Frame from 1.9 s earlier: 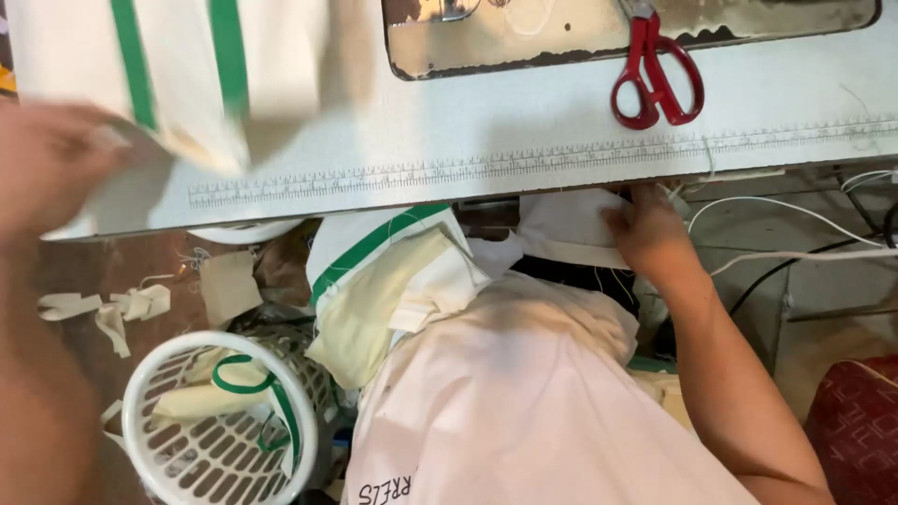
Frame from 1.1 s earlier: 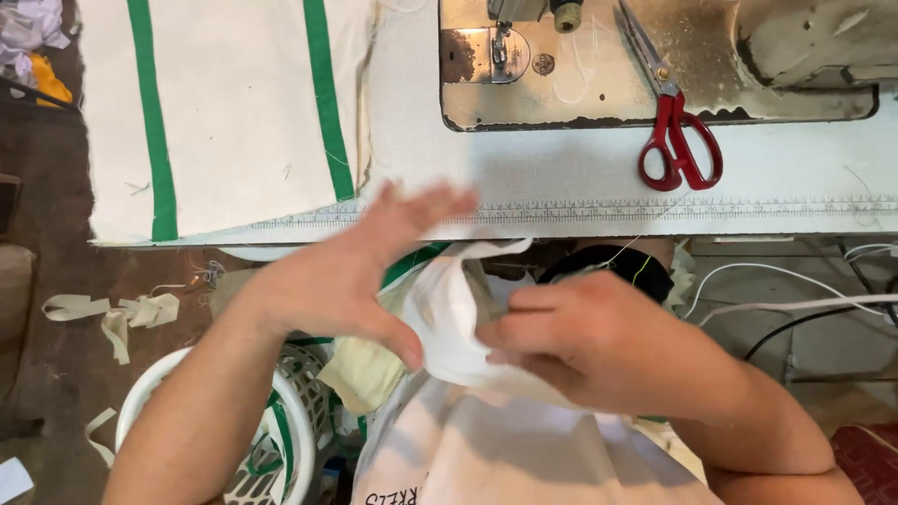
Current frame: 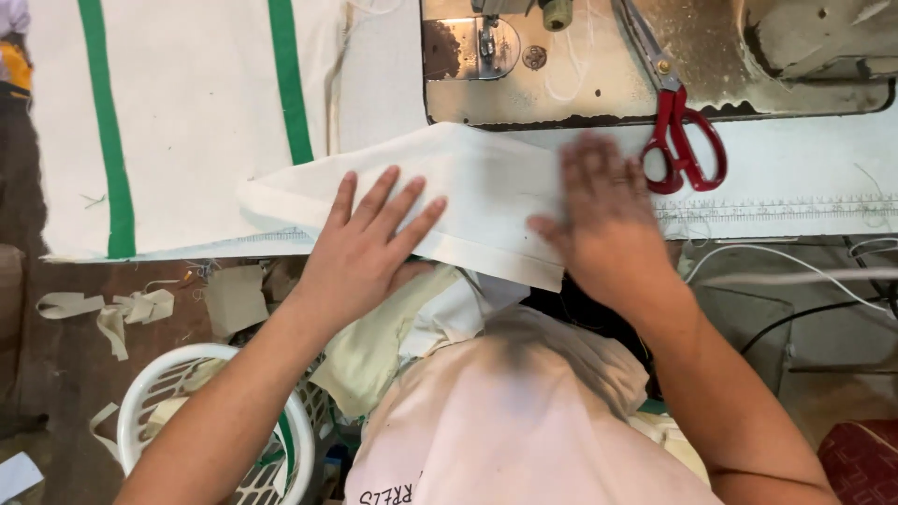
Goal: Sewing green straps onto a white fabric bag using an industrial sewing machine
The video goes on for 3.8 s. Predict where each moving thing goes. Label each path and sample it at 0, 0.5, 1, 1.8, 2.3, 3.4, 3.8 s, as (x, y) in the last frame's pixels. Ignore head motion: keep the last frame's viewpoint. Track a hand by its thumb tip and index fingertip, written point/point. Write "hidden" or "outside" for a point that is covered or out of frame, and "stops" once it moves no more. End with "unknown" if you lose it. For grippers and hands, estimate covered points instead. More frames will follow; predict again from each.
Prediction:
white fabric bag with green straps: (189, 119) (189, 119) (189, 119) (189, 119) (189, 119) (130, 133) (162, 228)
plain white hemmed fabric piece: (449, 196) (476, 263) (479, 200) (466, 180) (435, 179) (473, 262) (347, 163)
left hand: (432, 265)/(442, 202) (339, 273)/(358, 272) (386, 156)/(376, 94) (307, 129)/(331, 117) (326, 196)/(322, 134) (187, 163)/(130, 104) (241, 158)/(175, 113)
right hand: (534, 224)/(567, 147) (630, 220)/(594, 194) (568, 146)/(591, 91) (591, 155)/(581, 142) (542, 231)/(543, 197) (526, 261)/(507, 273) (326, 220)/(326, 150)

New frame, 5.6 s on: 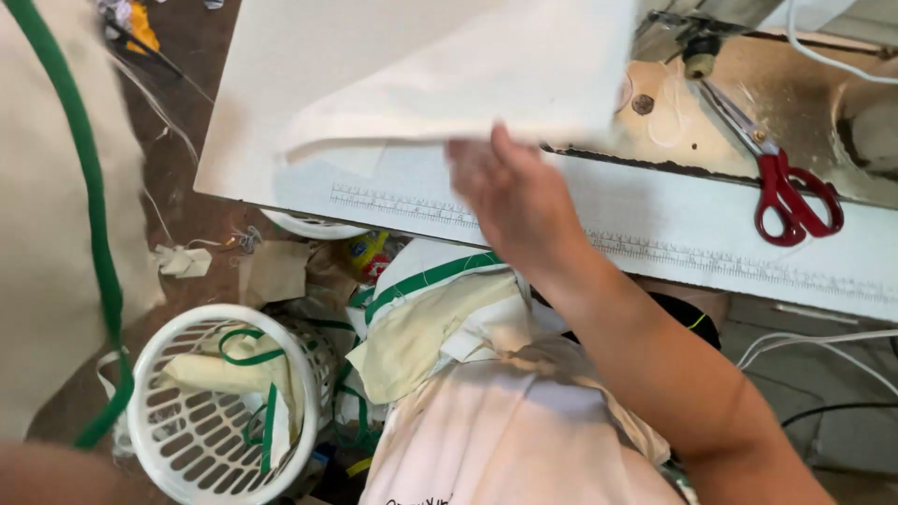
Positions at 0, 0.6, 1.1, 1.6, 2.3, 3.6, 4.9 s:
white fabric bag with green straps: (63, 224) (292, 102) (286, 115) (314, 225) (468, 260) hidden (539, 241)
plain white hemmed fabric piece: (477, 84) (459, 169) (466, 175) (484, 167) (448, 147) (502, 108) (502, 108)
left hand: (152, 166)/(132, 167) (340, 175)/(327, 157) (319, 180)/(308, 177) (427, 366)/(458, 301) (314, 138)/(316, 131) unknown
right hand: (495, 130)/(469, 130) (460, 257)/(485, 192) (518, 201)/(543, 141) (436, 333)/(422, 273) (490, 339)/(462, 317) (365, 398)/(323, 262) (897, 172)/(850, 92)

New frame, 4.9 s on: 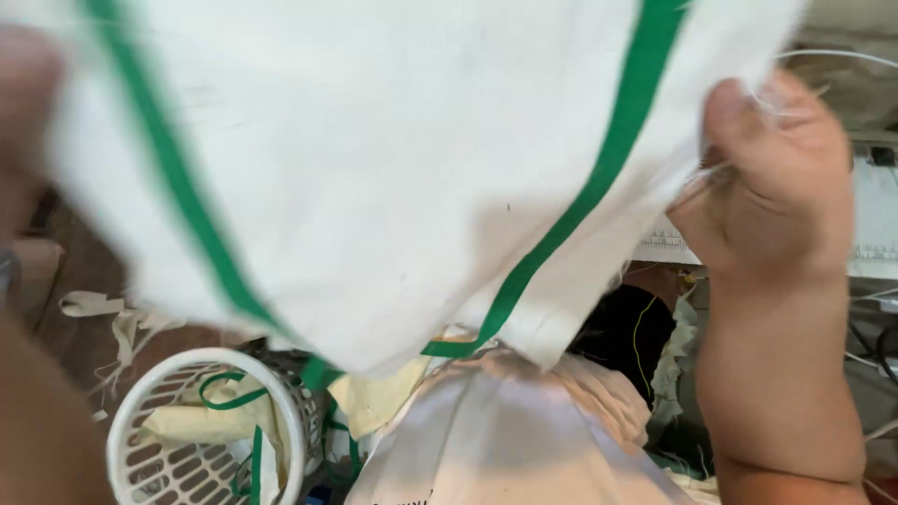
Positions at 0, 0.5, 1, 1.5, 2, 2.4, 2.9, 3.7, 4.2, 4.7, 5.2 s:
white fabric bag with green straps: (400, 168) (433, 208) (428, 234) (427, 229) (425, 213) (426, 218) (436, 223) (437, 224) (436, 221) (423, 222) (396, 211)
left hand: (141, 53)/(143, 73) (274, 121)/(278, 120) (309, 139)/(309, 140) (319, 147)/(311, 133) (295, 114)/(288, 83) (298, 131)/(275, 87) (334, 172)/(336, 163) (293, 146)/(286, 115) (295, 132)/(293, 113) (284, 123)/(285, 120) (289, 111)/(277, 90)
right hand: (699, 104)/(670, 53) (584, 201)/(596, 181) (576, 224)/(573, 208) (609, 185)/(598, 161) (552, 217)/(550, 197) (554, 216)/(553, 200) (555, 217)/(554, 201) (557, 221)/(556, 205) (558, 221)/(556, 204) (551, 215)/(550, 198) (528, 221)/(523, 190)

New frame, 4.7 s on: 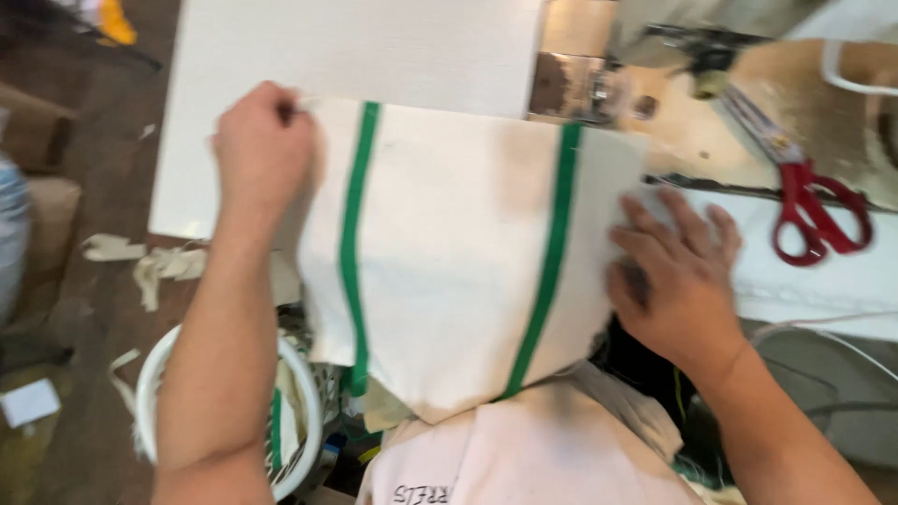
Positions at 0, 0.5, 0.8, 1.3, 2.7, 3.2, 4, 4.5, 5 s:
white fabric bag with green straps: (456, 252) (426, 238) (420, 242) (418, 238) (427, 238) (432, 236) (423, 238) (422, 238) (434, 232)
left hand: (294, 117)/(296, 110) (301, 102)/(286, 76) (554, 144)/(570, 124) (565, 137)/(579, 118) (580, 128)/(578, 125) (568, 134)/(585, 102) (567, 122)/(575, 139) (569, 118)/(568, 139) (566, 113)/(554, 116)
right hand: (615, 262)/(616, 240) (583, 262)/(581, 222) (582, 264)/(585, 204) (614, 192)/(655, 127) (610, 267)/(606, 262) (610, 265)/(595, 244) (596, 210)/(612, 175) (585, 208)/(599, 165) (579, 196)/(591, 150)

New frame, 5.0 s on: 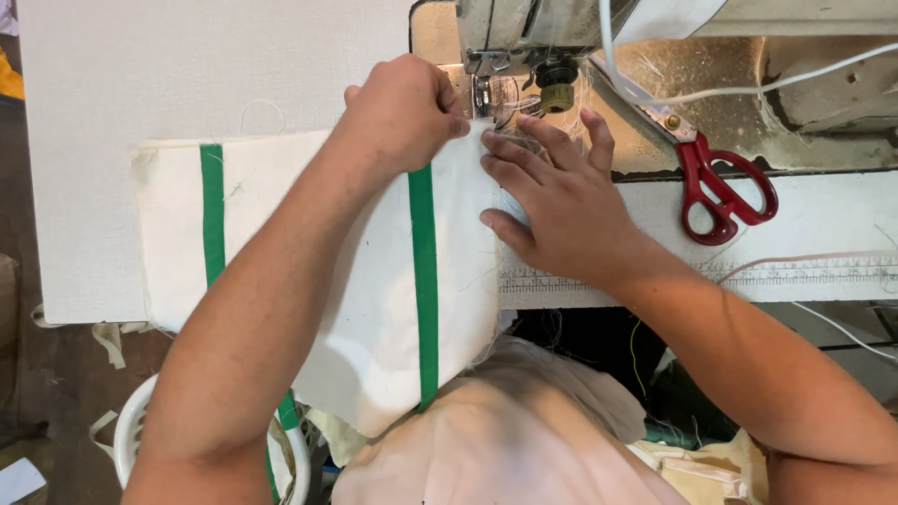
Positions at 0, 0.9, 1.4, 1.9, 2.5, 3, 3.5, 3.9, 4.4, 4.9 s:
white fabric bag with green straps: (344, 274) (351, 260) (349, 260) (378, 283) (384, 263) (394, 262) (396, 258) (396, 257) (393, 245) (390, 247)
plain white hemmed fabric piece: hidden (268, 117) (220, 123) (274, 147) (271, 132) (277, 123) hidden hidden hidden hidden
left hand: (462, 124)/(447, 132) (463, 103)/(446, 101) (444, 115)/(414, 112) (458, 177)/(445, 155) (455, 135)/(438, 133) (463, 129)/(444, 128) (239, 173)/(236, 152) (243, 152)/(219, 151) (238, 138)/(219, 146) (241, 139)/(219, 148)
right hand: (485, 212)/(490, 161) (488, 191)/(493, 137) (497, 199)/(500, 150) (533, 249)/(542, 204) (549, 215)/(557, 168) (491, 208)/(486, 145) (498, 214)/(492, 147) (493, 211)/(489, 145) (498, 193)/(493, 127) (495, 187)/(489, 121)

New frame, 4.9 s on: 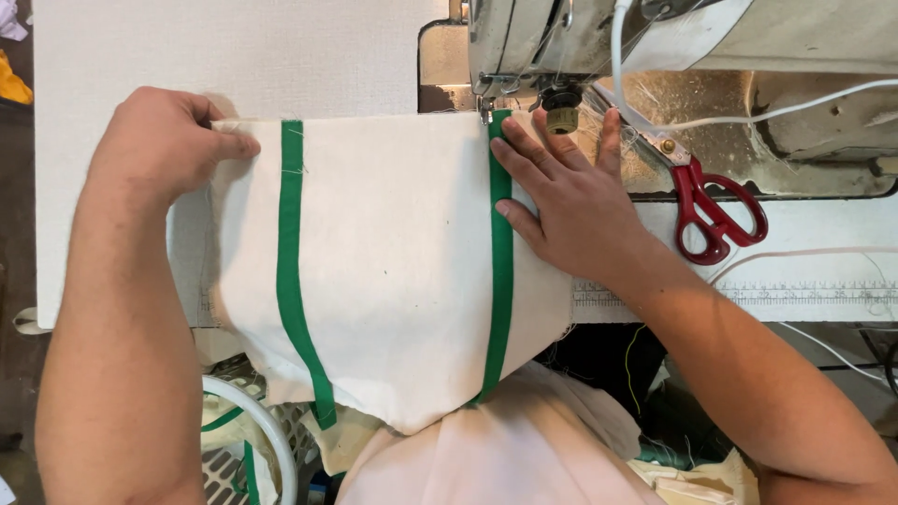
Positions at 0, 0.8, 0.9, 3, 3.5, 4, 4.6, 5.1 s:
left hand: (250, 151)/(228, 159) (251, 150)/(234, 156) (263, 136)/(219, 101) (500, 204)/(490, 138) (500, 208)/(489, 135) (505, 225)/(499, 143) stops

